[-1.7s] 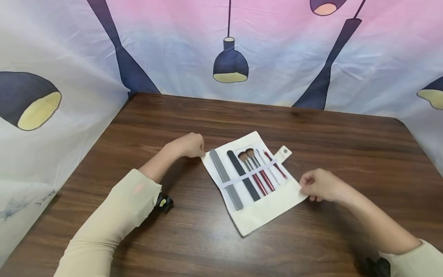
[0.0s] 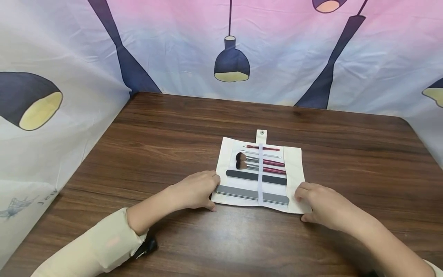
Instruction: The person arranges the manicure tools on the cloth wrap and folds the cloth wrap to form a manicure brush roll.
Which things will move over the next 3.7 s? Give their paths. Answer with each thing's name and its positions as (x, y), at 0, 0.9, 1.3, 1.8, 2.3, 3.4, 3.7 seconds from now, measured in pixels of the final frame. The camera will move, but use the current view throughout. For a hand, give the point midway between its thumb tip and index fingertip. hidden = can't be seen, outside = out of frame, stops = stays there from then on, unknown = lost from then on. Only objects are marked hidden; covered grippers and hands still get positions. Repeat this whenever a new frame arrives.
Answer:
white cloth manicure tool wrap: (260, 175) (262, 165) (261, 164) (261, 164) (260, 164) (262, 164) (263, 171)
left hand: (210, 201) (215, 170) (213, 167) (216, 162) (222, 166) (219, 174) (221, 174)
right hand: (294, 212) (295, 175) (293, 171) (294, 173) (288, 178) (291, 178) (296, 177)

